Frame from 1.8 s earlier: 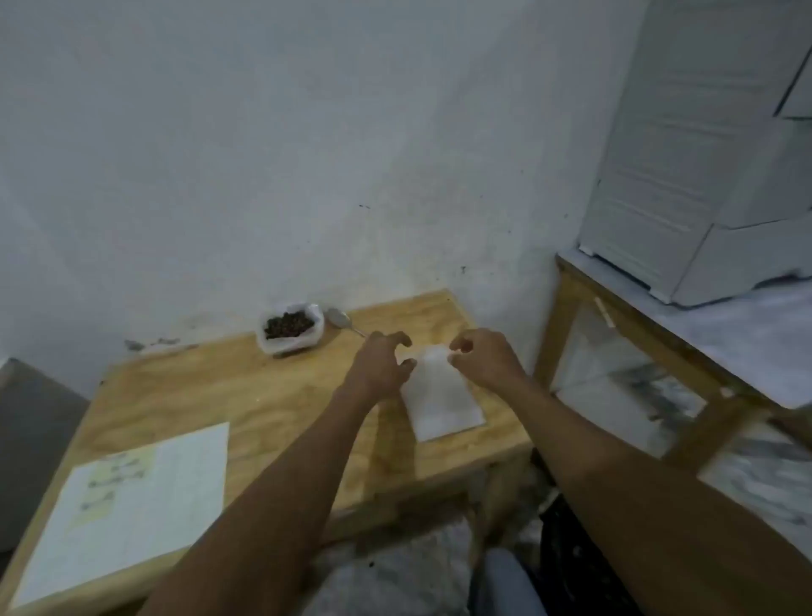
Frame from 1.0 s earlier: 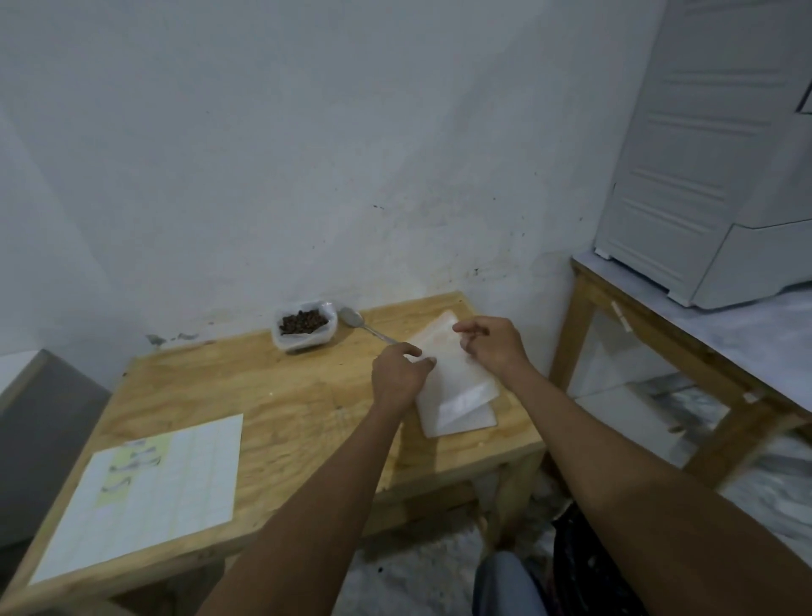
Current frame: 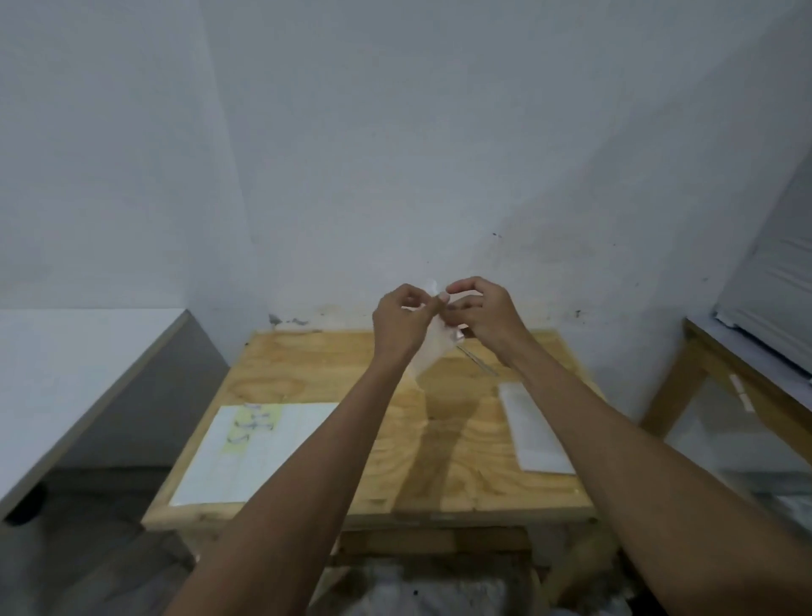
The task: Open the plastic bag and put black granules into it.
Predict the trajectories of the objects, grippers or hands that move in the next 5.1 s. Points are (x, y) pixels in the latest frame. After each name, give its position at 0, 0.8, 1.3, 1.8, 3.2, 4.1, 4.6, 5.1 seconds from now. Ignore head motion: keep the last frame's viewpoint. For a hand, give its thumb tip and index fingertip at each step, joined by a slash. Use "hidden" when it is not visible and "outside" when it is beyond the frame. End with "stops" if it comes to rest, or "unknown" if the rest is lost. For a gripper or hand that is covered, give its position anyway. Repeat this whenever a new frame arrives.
clear plastic zip bag: (433, 338) (431, 338) (424, 339) (407, 320) (385, 343) (372, 348) (375, 356) (374, 349)
metal spoon: (473, 358) (473, 358) (473, 358) (473, 358) (458, 344) (428, 313) (425, 318) (421, 322)
left hand: (446, 293)/(434, 307) (416, 320)/(429, 307) (400, 320)/(409, 305) (443, 323)/(418, 285) (423, 340)/(385, 302) (408, 350)/(372, 312) (413, 351)/(382, 322) (411, 347)/(378, 318)
right hand: (447, 320)/(449, 299) (433, 313)/(422, 308) (447, 307)/(430, 296) (431, 301)/(422, 288) (468, 352)/(470, 345) (445, 318)/(437, 312) (428, 335)/(425, 340) (431, 327)/(428, 328)

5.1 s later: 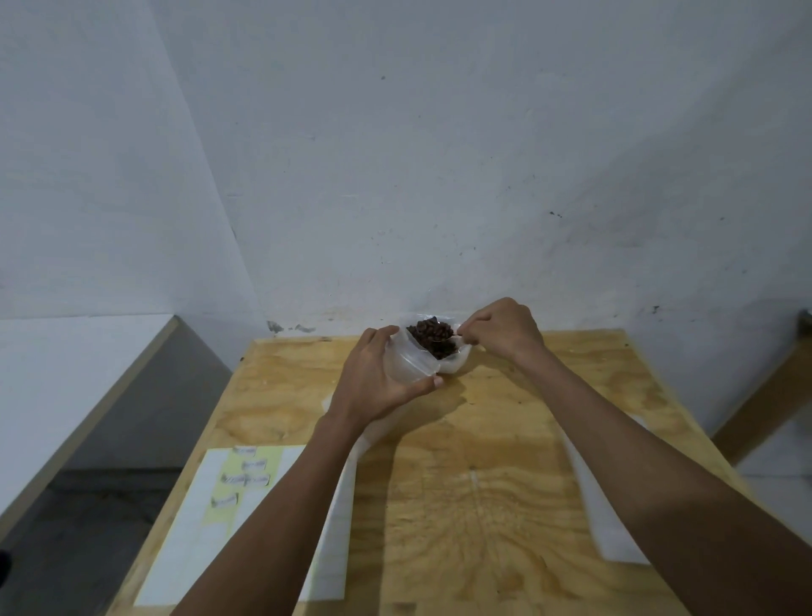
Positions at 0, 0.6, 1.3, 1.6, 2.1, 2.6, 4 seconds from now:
clear plastic zip bag: (393, 377) (391, 356) (395, 371) (401, 374) (395, 372) (392, 358) (398, 372)
left hand: (442, 377)/(397, 330) (446, 365)/(404, 308) (442, 377)/(402, 321) (448, 374)/(408, 323) (441, 376)/(399, 324) (438, 361)/(393, 308) (442, 369)/(408, 323)
right hand: (467, 341)/(462, 342) (480, 327)/(467, 325) (470, 342)/(465, 342) (454, 350)/(455, 361) (466, 343)/(467, 350) (472, 332)/(464, 335) (459, 347)/(469, 349)

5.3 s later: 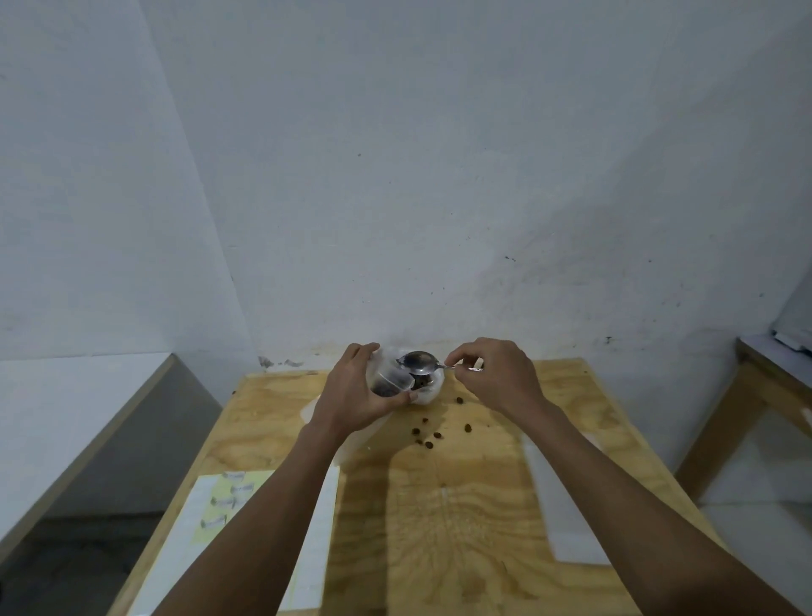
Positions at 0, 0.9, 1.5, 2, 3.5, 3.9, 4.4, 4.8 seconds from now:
clear plastic zip bag: (373, 390) (384, 388) (374, 378) (392, 363) (407, 364) (405, 369) (412, 390) (422, 487)
metal spoon: (439, 366) (463, 364) (409, 368) (442, 421) stops
left hand: (414, 392)/(375, 345) (416, 367)/(376, 331) (396, 346)/(352, 321) (360, 308)/(361, 308) (386, 314)/(394, 299) (384, 318)/(392, 303) (401, 329)/(400, 320) (402, 432)/(403, 413)
right hand: (457, 367)/(445, 365) (477, 373)/(473, 371) (431, 368)/(418, 362) (409, 316)/(406, 313) (429, 312)/(423, 296) (440, 319)/(429, 305) (424, 328)/(418, 310) (437, 417)/(431, 406)

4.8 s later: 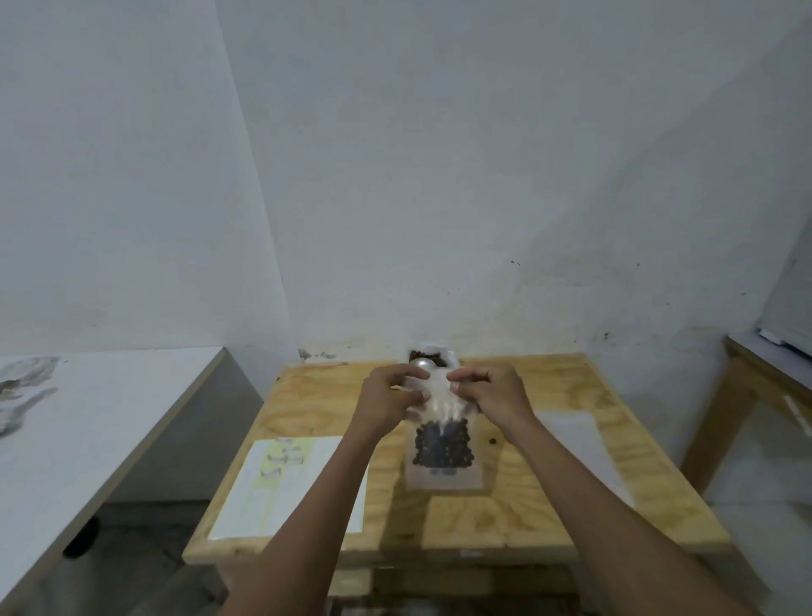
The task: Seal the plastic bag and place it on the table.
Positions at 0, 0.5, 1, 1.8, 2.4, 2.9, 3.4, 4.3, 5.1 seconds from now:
clear plastic zip bag: (443, 432) (445, 486) stops
clear plastic zip bag: (584, 457) (584, 457) (584, 457) (583, 454) (549, 396) (437, 362) (424, 346) (429, 357) (436, 364)
left hand: (425, 398)/(425, 383) (428, 443)/(424, 434) (545, 419)/(536, 416) (552, 427)/(543, 416) (507, 369)/(517, 353) (436, 324)/(438, 319) (412, 338)/(409, 330) (418, 345)/(426, 330) (431, 342)/(429, 335)
right hand: (454, 386)/(449, 377) (453, 445)/(449, 436) (574, 411)/(580, 410) (603, 429)/(593, 425) (572, 365)/(577, 318) (452, 333)/(454, 321) (428, 342)/(436, 328) (435, 338)/(424, 333) (441, 346)/(433, 337)

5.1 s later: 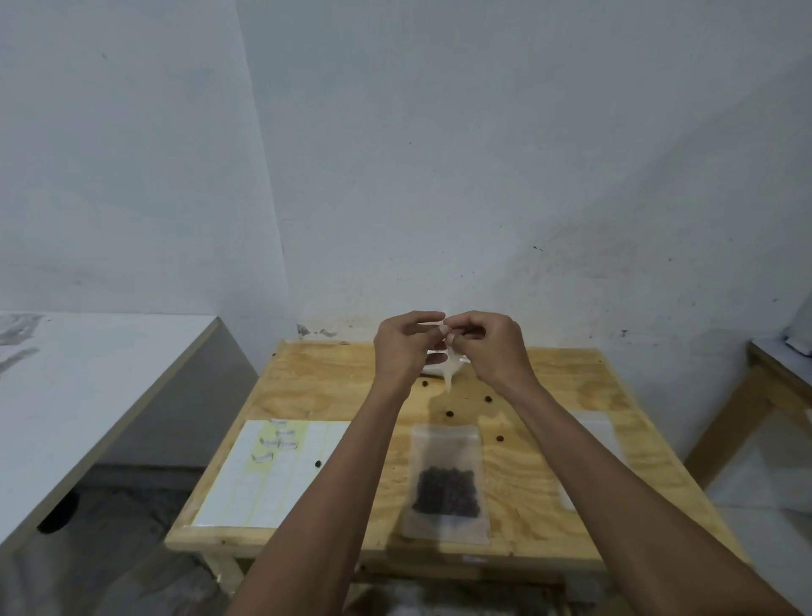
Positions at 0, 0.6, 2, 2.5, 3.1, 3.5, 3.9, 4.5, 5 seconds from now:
clear plastic zip bag: (449, 356) (450, 361) (416, 356) (399, 378) (409, 372) (411, 372) (407, 369) (409, 360) (400, 366)
metal spoon: hidden hidden hidden (447, 352) (456, 336) (448, 356) (451, 349) (457, 339) (463, 330)
left hand: (445, 331)/(443, 323) (434, 336)/(444, 328) (449, 352)/(408, 312) (435, 367)/(406, 336) (444, 364)/(417, 338) (447, 368)/(419, 339) (444, 368)/(414, 333) (447, 359)/(414, 329) (438, 369)/(406, 329)
right hand: (454, 336)/(447, 326) (454, 334)/(442, 325) (448, 315)/(442, 315) (462, 345)/(458, 340) (481, 340)/(470, 334) (459, 353)/(457, 361) (463, 349)/(454, 348) (470, 341)/(463, 339) (483, 328)/(472, 328)

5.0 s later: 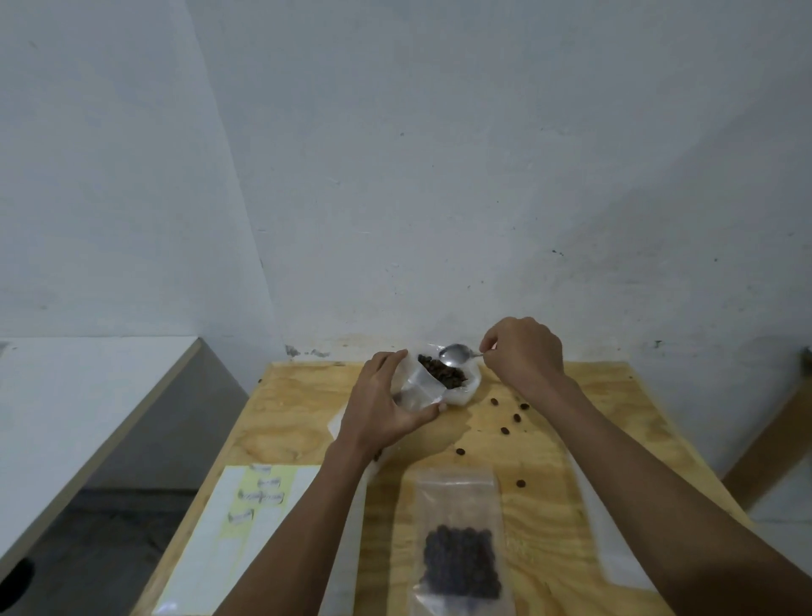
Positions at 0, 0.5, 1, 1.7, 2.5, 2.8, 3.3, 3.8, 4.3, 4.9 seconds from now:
metal spoon: (472, 354) (467, 366) (461, 377) (463, 367) (457, 384) (458, 381) (461, 376) (466, 365) (468, 366) (504, 370)
left hand: (445, 404)/(405, 353) (455, 402)/(426, 358) (452, 402)/(421, 356) (452, 387)/(408, 343) (452, 399)/(419, 350) (453, 400)/(422, 356) (447, 401)/(417, 356) (447, 391)/(411, 344) (456, 388)/(416, 335) (433, 364)/(385, 328)
right hand: (496, 350)/(483, 349) (468, 381)/(463, 390) (478, 381)/(489, 378) (483, 361)/(470, 363) (474, 381)/(462, 384) (464, 381)/(459, 386) (472, 375)/(487, 378) (486, 365)/(477, 372) (491, 361)/(482, 363) (517, 377)/(509, 377)

